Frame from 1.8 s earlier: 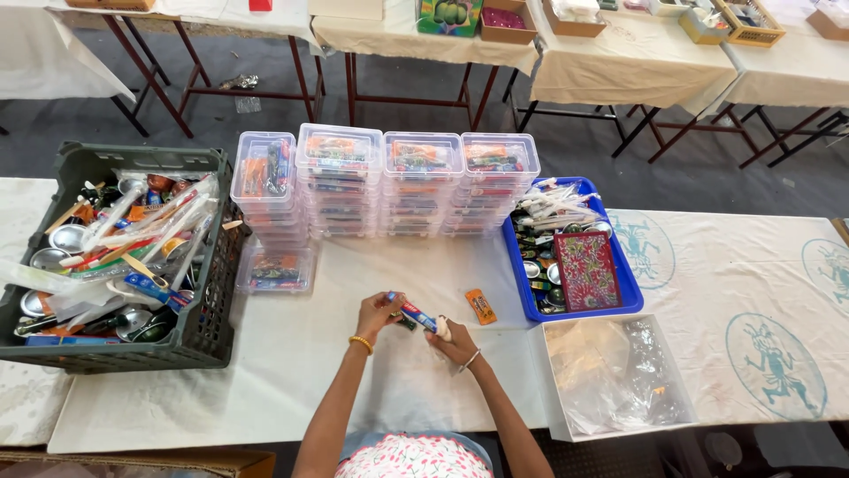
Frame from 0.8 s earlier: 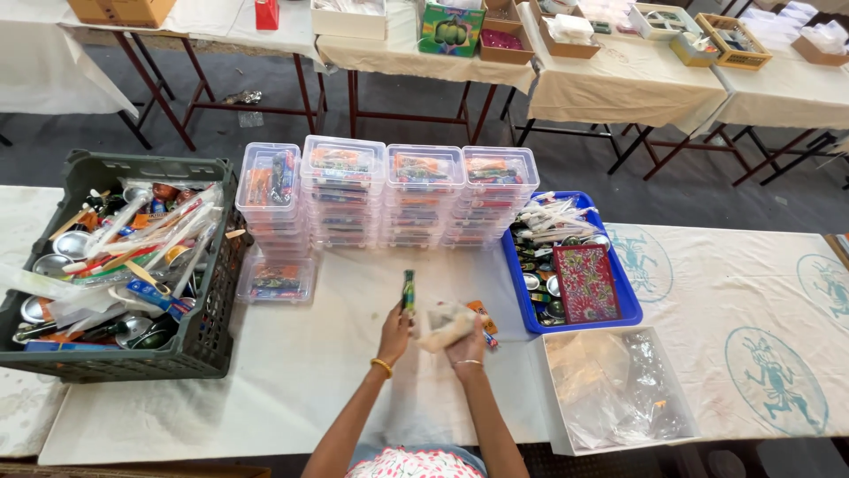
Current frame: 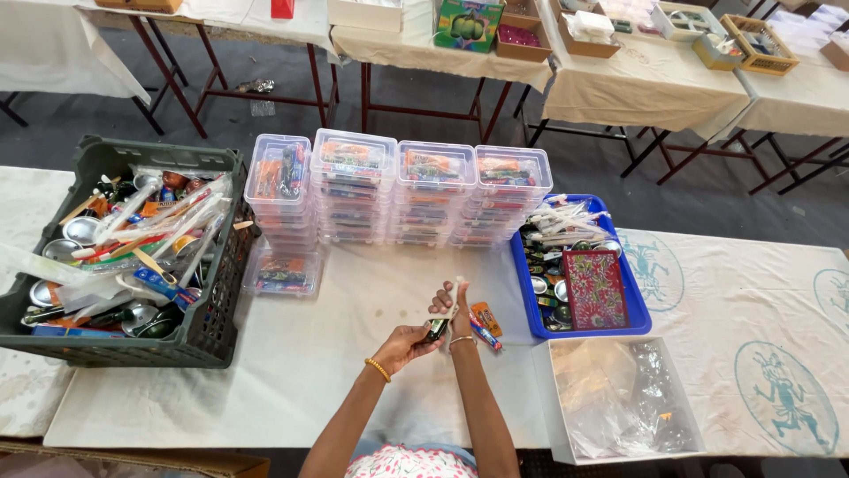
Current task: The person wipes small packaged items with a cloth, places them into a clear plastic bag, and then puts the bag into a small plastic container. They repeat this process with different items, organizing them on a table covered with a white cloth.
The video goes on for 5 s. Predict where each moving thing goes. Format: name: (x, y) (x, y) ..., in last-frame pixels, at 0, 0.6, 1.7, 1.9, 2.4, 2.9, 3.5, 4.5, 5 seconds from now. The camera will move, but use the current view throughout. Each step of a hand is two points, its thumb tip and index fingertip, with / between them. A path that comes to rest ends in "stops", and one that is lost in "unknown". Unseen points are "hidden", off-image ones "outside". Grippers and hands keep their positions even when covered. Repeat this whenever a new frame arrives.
small dark green bottle: (436, 328) (424, 288) (444, 287) (425, 300) (398, 290) (401, 298) (394, 291) (418, 315) (431, 327)
small beige wiping cloth: (451, 303) (421, 296) (439, 304) (433, 313) (423, 309) (419, 323) (420, 321) (442, 308) (445, 303)
left hand: (428, 323)/(438, 332) (412, 306)/(423, 307) (430, 314)/(426, 315) (421, 290)/(414, 282) (414, 284)/(411, 284) (414, 303)/(413, 293) (411, 295)/(410, 283) (434, 330)/(438, 319) (429, 317)/(431, 336)
right hand: (468, 282)/(448, 288) (431, 303)/(431, 286) (443, 295)/(434, 300) (442, 299)/(434, 311) (429, 307)/(440, 286) (420, 313)/(422, 310) (425, 301)/(415, 314) (446, 293)/(437, 293) (457, 286)/(446, 284)

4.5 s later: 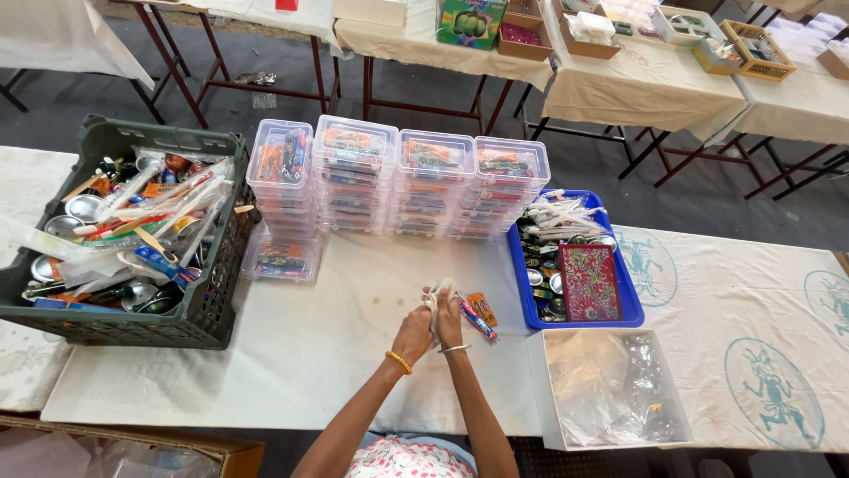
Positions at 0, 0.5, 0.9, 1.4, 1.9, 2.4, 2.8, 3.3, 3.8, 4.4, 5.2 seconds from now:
small dark green bottle: (417, 304) (430, 316) (438, 287) (414, 297) (376, 323) (386, 323) (365, 319) stops
small beige wiping cloth: (439, 300) (443, 295) (427, 291) (473, 309) (486, 285) stops
clear plastic bag: hidden hidden hidden hidden hidden (648, 373) (653, 369) (661, 354) (712, 302) (477, 240) (441, 246)
left hand: (430, 322)/(434, 311) (426, 309)/(428, 328) (421, 305)/(427, 308) (404, 307)/(397, 310) (366, 334)/(363, 339) (375, 334)/(371, 344) (409, 326)/(389, 298) unknown
right hand: (443, 286)/(434, 286) (455, 278)/(444, 276) (432, 287)/(424, 286) (472, 295)/(484, 294) (626, 394)/(645, 403) (655, 380)/(664, 391) (656, 386)/(662, 386) (666, 363)/(671, 369) (720, 334)/(716, 334) (529, 249)/(535, 246) (459, 281)/(467, 268)

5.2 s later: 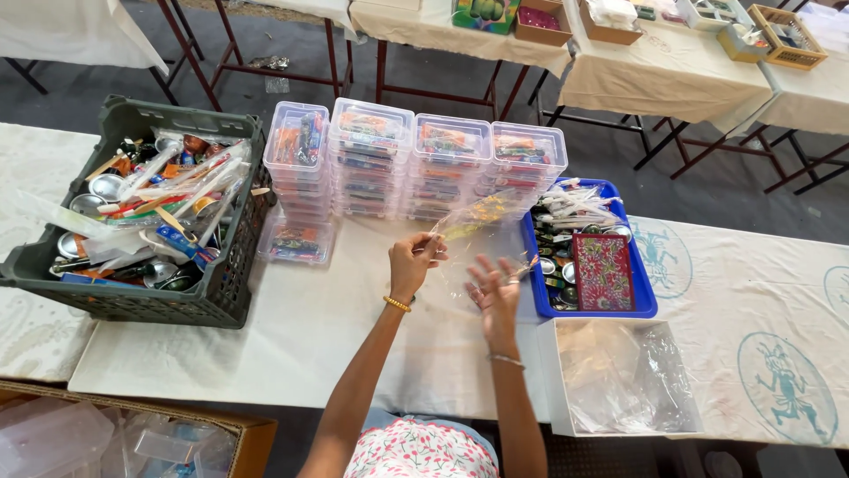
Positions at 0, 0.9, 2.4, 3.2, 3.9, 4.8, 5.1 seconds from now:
clear plastic bag: (475, 236) (444, 253) (451, 249) (463, 266) (452, 272) (441, 279) (426, 279)
left hand: (439, 238)/(442, 239) (392, 232)/(398, 231) (451, 273)/(446, 273) (450, 306)/(446, 307) (412, 236)/(425, 241) (393, 252)/(425, 254) (388, 261)/(449, 256)
right hand: (493, 272)/(500, 259) (484, 268)/(482, 263) (461, 260)/(451, 247) (473, 249)/(459, 234) (421, 277)/(428, 248) (416, 280)/(435, 243) (416, 283)/(426, 254)

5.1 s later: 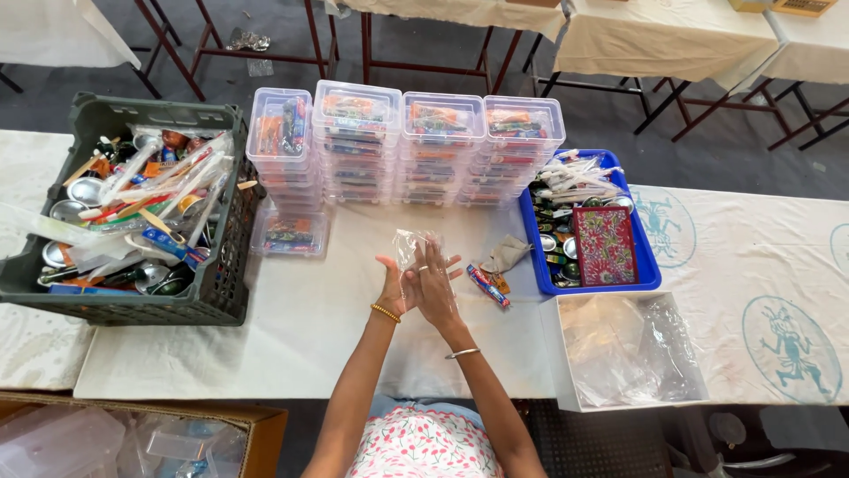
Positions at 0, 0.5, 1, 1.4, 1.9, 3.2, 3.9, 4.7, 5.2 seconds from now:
red and blue toothpaste tube: (487, 285) (481, 282) (468, 267) (444, 271) (410, 250) (413, 250) (412, 258) (390, 261) (386, 258)
clear plastic bag: (421, 266) (394, 251) (390, 250) (393, 243) (424, 245) (431, 247) (428, 256) (410, 248) (404, 248)
left hand: (381, 251)/(443, 240) (373, 229)/(392, 223) (357, 231)/(379, 230) (344, 234)/(381, 223) (394, 237)/(429, 223) (416, 251)/(406, 229) (411, 249)/(416, 245) (386, 237)/(386, 228) (390, 243)/(388, 236)
right hand: (411, 270)/(419, 240) (469, 290)/(475, 273) (474, 287)/(479, 280) (462, 285)/(463, 272) (426, 284)/(430, 260) (430, 281)/(429, 260) (403, 299)/(426, 242) (403, 294)/(403, 260) (407, 294)/(405, 260)

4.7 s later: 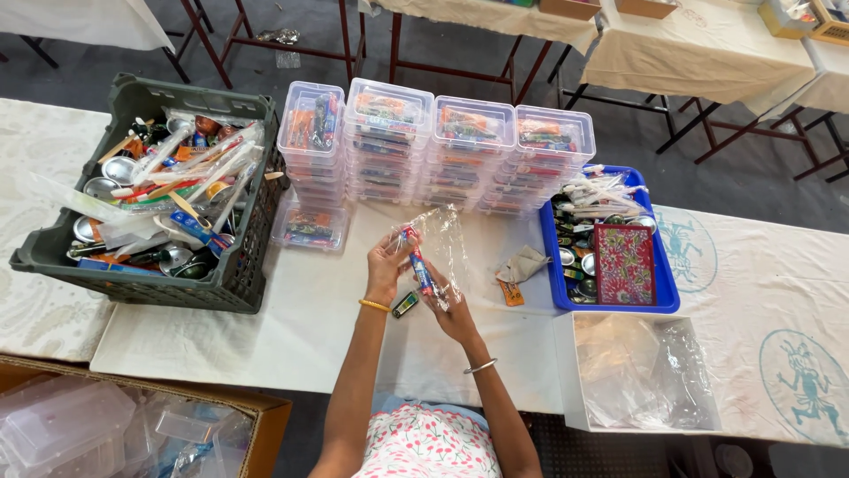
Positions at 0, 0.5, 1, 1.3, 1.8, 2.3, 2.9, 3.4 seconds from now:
red and blue toothpaste tube: (419, 264) (417, 262) (420, 269) (420, 261) (436, 257) (393, 243) (376, 249) (390, 246)
small dark green bottle: (406, 304) (406, 304) (406, 304) (406, 304) (406, 304) (406, 304) (458, 277) (456, 275)
clear plastic bag: (434, 252) (428, 252) (436, 246) (440, 249) (459, 255) (414, 236) (397, 242) (408, 233)
left hand: (411, 240)/(411, 231) (414, 246)/(413, 239) (411, 241)/(414, 232) (433, 255)/(423, 238) (438, 253)/(440, 244) (404, 236)/(394, 231) (382, 237)/(376, 234) (385, 231)/(386, 228)
right hand: (423, 297)/(427, 263) (429, 298)/(428, 264) (436, 290)/(435, 274) (433, 287)/(432, 268) (443, 281)/(448, 269) (442, 276)/(438, 269) (454, 281)/(456, 274) (473, 280)/(470, 271)

